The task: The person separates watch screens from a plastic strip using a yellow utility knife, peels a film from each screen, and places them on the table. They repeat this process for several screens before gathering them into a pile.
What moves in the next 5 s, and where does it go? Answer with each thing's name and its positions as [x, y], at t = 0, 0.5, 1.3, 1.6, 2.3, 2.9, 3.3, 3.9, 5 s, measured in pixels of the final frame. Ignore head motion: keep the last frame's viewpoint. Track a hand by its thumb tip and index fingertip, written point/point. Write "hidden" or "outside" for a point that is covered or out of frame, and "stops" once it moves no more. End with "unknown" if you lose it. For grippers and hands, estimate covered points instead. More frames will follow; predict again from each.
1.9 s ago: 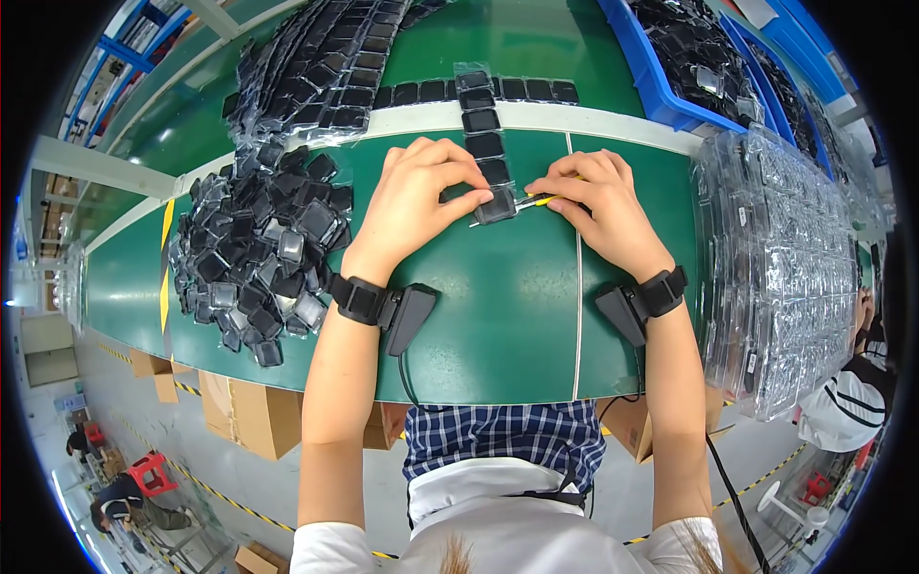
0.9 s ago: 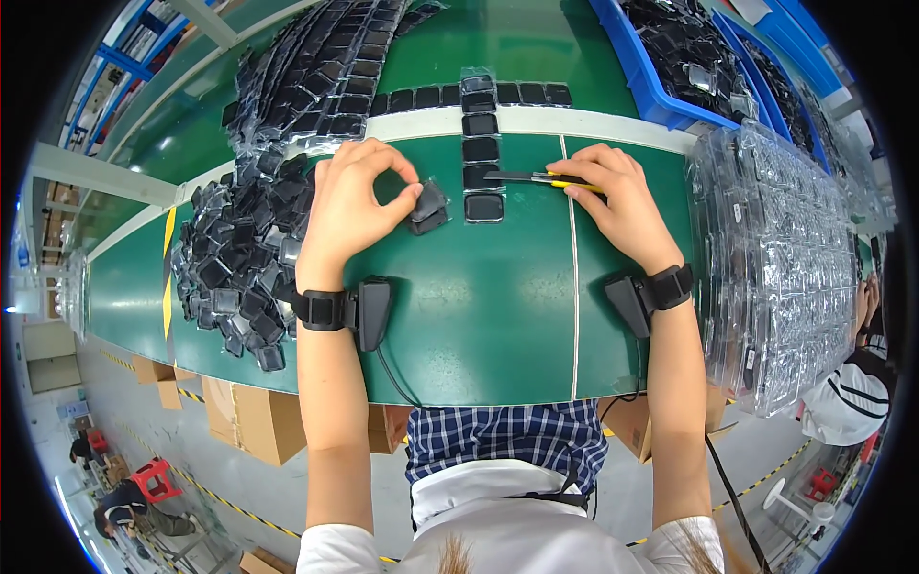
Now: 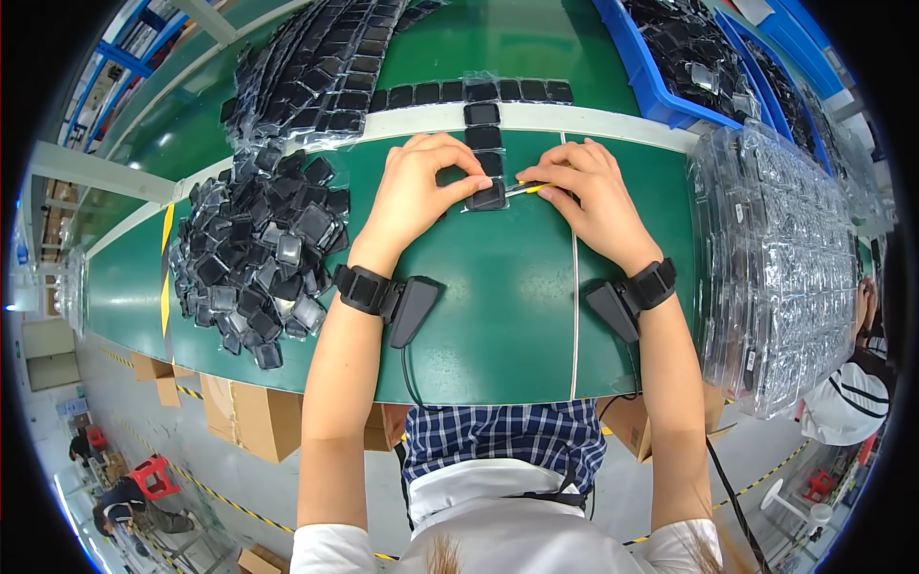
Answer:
yellow utility knife: [530, 189] [557, 196] [541, 184] [534, 195] [568, 178] [540, 178] [538, 194] [551, 204] [542, 195]
plastic strip of watch screens: [484, 143] [484, 146] [487, 137] [482, 158] [483, 159] [496, 162] [490, 169] [489, 177] [508, 179]
black watch screen in film: hidden hidden hidden [493, 200] [472, 183] hidden hidden hidden hidden
left hand: [479, 184]/[472, 172] [477, 179]/[467, 171] [480, 212]/[482, 192] [480, 193]/[473, 183] [459, 174]/[448, 169] [481, 221]/[482, 202] [486, 189]/[481, 179] [480, 195]/[476, 188] [483, 210]/[487, 195]
right hand: [546, 191]/[528, 176] [573, 194]/[553, 181] [562, 188]/[544, 169] [552, 198]/[533, 185] [587, 187]/[570, 171] [559, 186]/[542, 167] [557, 196]/[538, 183] [567, 202]/[548, 191] [561, 199]/[540, 180]

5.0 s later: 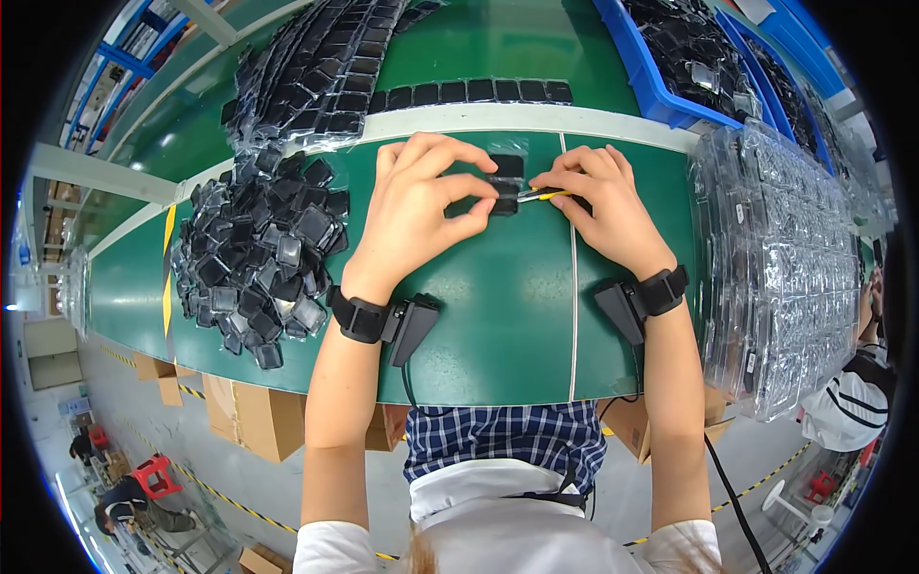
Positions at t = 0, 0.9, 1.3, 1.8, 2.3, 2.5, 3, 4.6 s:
yellow utility knife: [541, 195] [550, 208] [570, 212] [564, 184] [552, 193] [548, 202] [541, 200] [598, 167]
plastic strip of watch screens: [507, 179] [510, 196] [508, 197] [499, 194] [512, 189] [509, 199] stops
black watch screen in film: [503, 207] [511, 215] [505, 215] [437, 193] hidden hidden hidden hidden
left hand: [482, 211]/[486, 196] [501, 204]/[488, 195] [495, 201]/[484, 195] [419, 186]/[408, 175] [492, 230]/[496, 212] [494, 204]/[491, 194] [496, 197]/[488, 189] [512, 220]/[513, 192]
right hand: [561, 199]/[540, 181] [566, 214]/[547, 201] [585, 209]/[567, 199] [585, 191]/[567, 173] [570, 200]/[553, 181] [567, 206]/[548, 190] [559, 201]/[536, 188] [606, 177]/[590, 156]

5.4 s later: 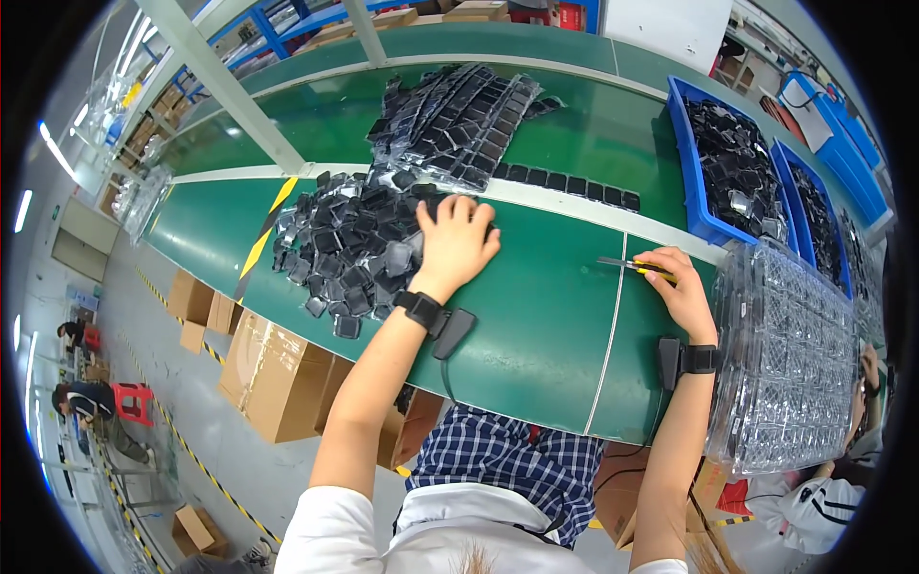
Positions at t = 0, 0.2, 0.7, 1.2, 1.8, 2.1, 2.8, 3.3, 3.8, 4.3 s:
yellow utility knife: [638, 265] [637, 265] [645, 253] [658, 245] [672, 236] [648, 249] [607, 282] [598, 298] [584, 308] [612, 310]
plastic strip of watch screens: [566, 184] [566, 184] [566, 184] [567, 186] [581, 213] [565, 241] [547, 238] stops
left hand: [496, 235]/[491, 218] [459, 223]/[451, 208] [586, 221]/[587, 184] [638, 216]/[617, 190] [626, 292]/[623, 283] [576, 340]/[584, 335] [552, 334]/[572, 292] [548, 307]/[548, 296] [545, 312]/[547, 299] [544, 311]/[541, 300]
right hand: [650, 276]/[642, 258] [649, 275]/[642, 258] [656, 267]/[651, 249] [665, 259]/[661, 241] [676, 249]/[676, 229] [656, 262]/[653, 243] [619, 292]/[611, 273] [611, 307]/[599, 289] [594, 313]/[582, 302] [622, 311]/[611, 305]

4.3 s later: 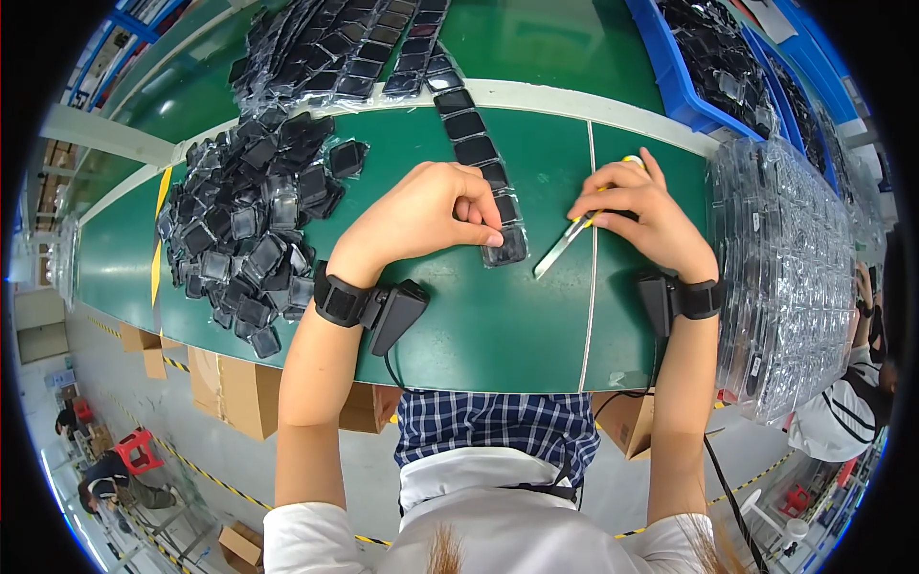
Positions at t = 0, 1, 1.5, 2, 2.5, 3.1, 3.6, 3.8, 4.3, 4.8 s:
yellow utility knife: [583, 222] [595, 164] [554, 197] [542, 185] [575, 162] [545, 187] [568, 200] [589, 177] [552, 188] [543, 193]
plastic strip of watch screens: [475, 151] [503, 124] [500, 114] [500, 114] [493, 110] [497, 121] [507, 124] [507, 123] [507, 131] [507, 131]
black watch screen in film: hidden [519, 218] [517, 196] [511, 194] [441, 165] hidden hidden hidden hidden hidden
black watch screen in film: hidden hidden hidden hidden [489, 188] [497, 194] [497, 197] [467, 181] hidden hidden
left hand: [494, 242]/[487, 228] [516, 198]/[515, 153] [512, 195]/[505, 186] [510, 187]/[501, 176] [453, 171]/[448, 148] [495, 182]/[490, 172] [496, 185]/[489, 174] [462, 168]/[452, 157] [498, 199]/[500, 185] [498, 189]/[489, 181]
right hand: [596, 222]/[580, 217] [618, 178]/[604, 155] [572, 205]/[554, 186] [560, 186]/[542, 175] [595, 178]/[582, 153] [563, 193]/[548, 174] [587, 201]/[570, 185] [612, 186]/[595, 165] [574, 194]/[558, 171] [562, 196]/[546, 179]

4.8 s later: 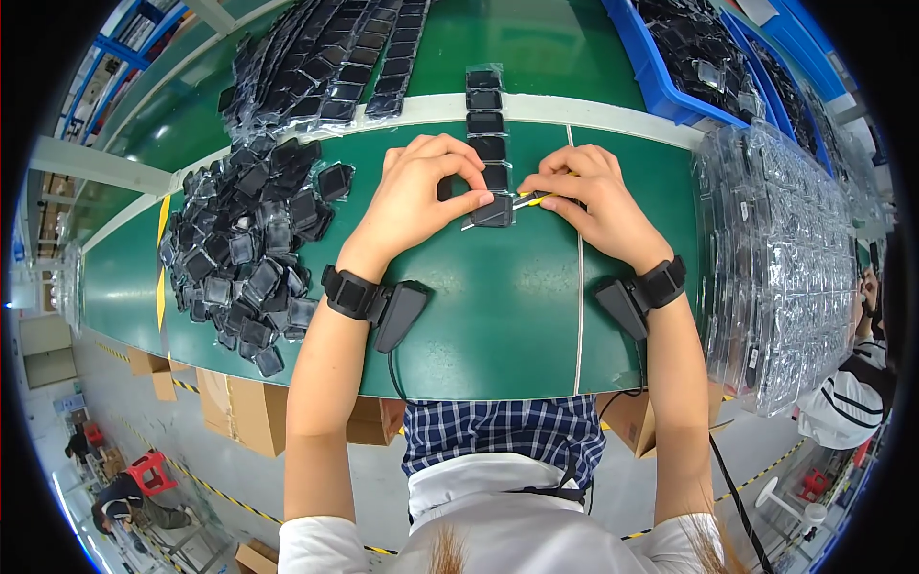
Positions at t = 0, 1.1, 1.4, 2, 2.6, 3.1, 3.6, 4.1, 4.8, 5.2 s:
yellow utility knife: [528, 201] [533, 204] [530, 213] [550, 174] [534, 202] [549, 215] [556, 179] [545, 200] [569, 186] [555, 185]
plastic strip of watch screens: [488, 143] [483, 148] [486, 150] [483, 146] [487, 165] [491, 169] [483, 169] [495, 174] [494, 174] [506, 173]
black watch screen in film: hidden hidden hidden [483, 203] [496, 209] [493, 212] [446, 201] hidden hidden hidden
black watch screen in film: hidden hidden hidden hidden hidden hidden [485, 211] [499, 206] [462, 191] hidden
left hand: [484, 201]/[474, 193] [487, 196]/[482, 190] [478, 193]/[475, 183] [472, 224]/[469, 193] [491, 195]/[479, 184] [494, 204]/[478, 195] [467, 227]/[474, 191] [489, 197]/[482, 187] [452, 179]/[443, 170] [486, 228]/[490, 201]
right hand: [548, 203]/[530, 187] [551, 210]/[533, 191] [553, 206]/[536, 194] [571, 187]/[556, 165] [550, 206]/[533, 190] [566, 217]/[549, 204] [574, 190]/[560, 165] [560, 206]/[542, 188] [587, 195]/[571, 176] [573, 196]/[557, 173]

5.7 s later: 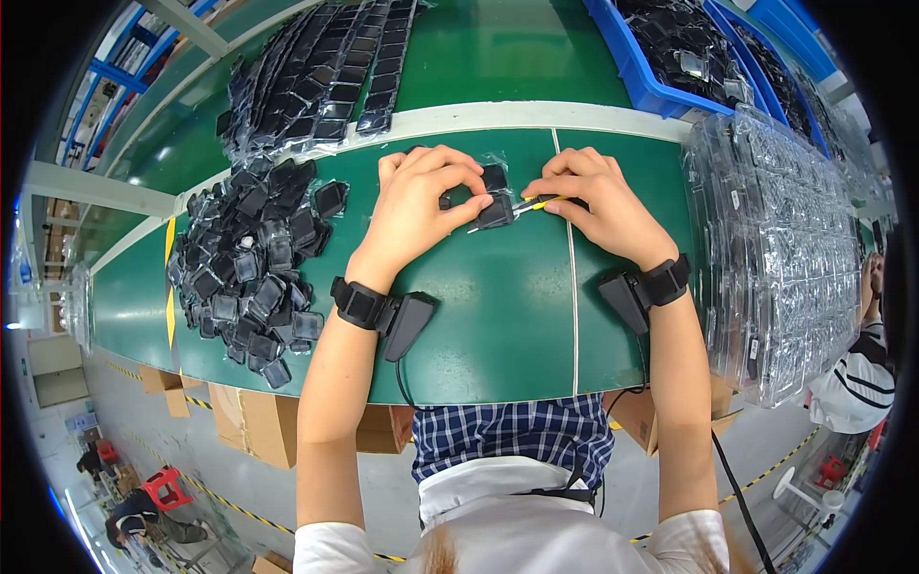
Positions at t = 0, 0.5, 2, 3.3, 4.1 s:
yellow utility knife: [533, 205] [559, 190] [575, 157] [576, 157] [562, 204]
plastic strip of watch screens: [494, 192] [473, 182] [493, 206] hidden hidden
plastic strip of watch screens: [388, 65] [388, 65] [388, 65] [476, 86] [491, 117]
black watch screen in film: [494, 211] [466, 198] hidden hidden hidden
left hand: [483, 204]/[475, 196] [451, 188]/[444, 181] [495, 204]/[501, 186] [501, 193]/[499, 178] [515, 198]/[508, 183]
right hand: [549, 209]/[532, 193] [575, 198]/[558, 183] [594, 166]/[580, 147] [588, 168]/[579, 148] [576, 210]/[559, 192]

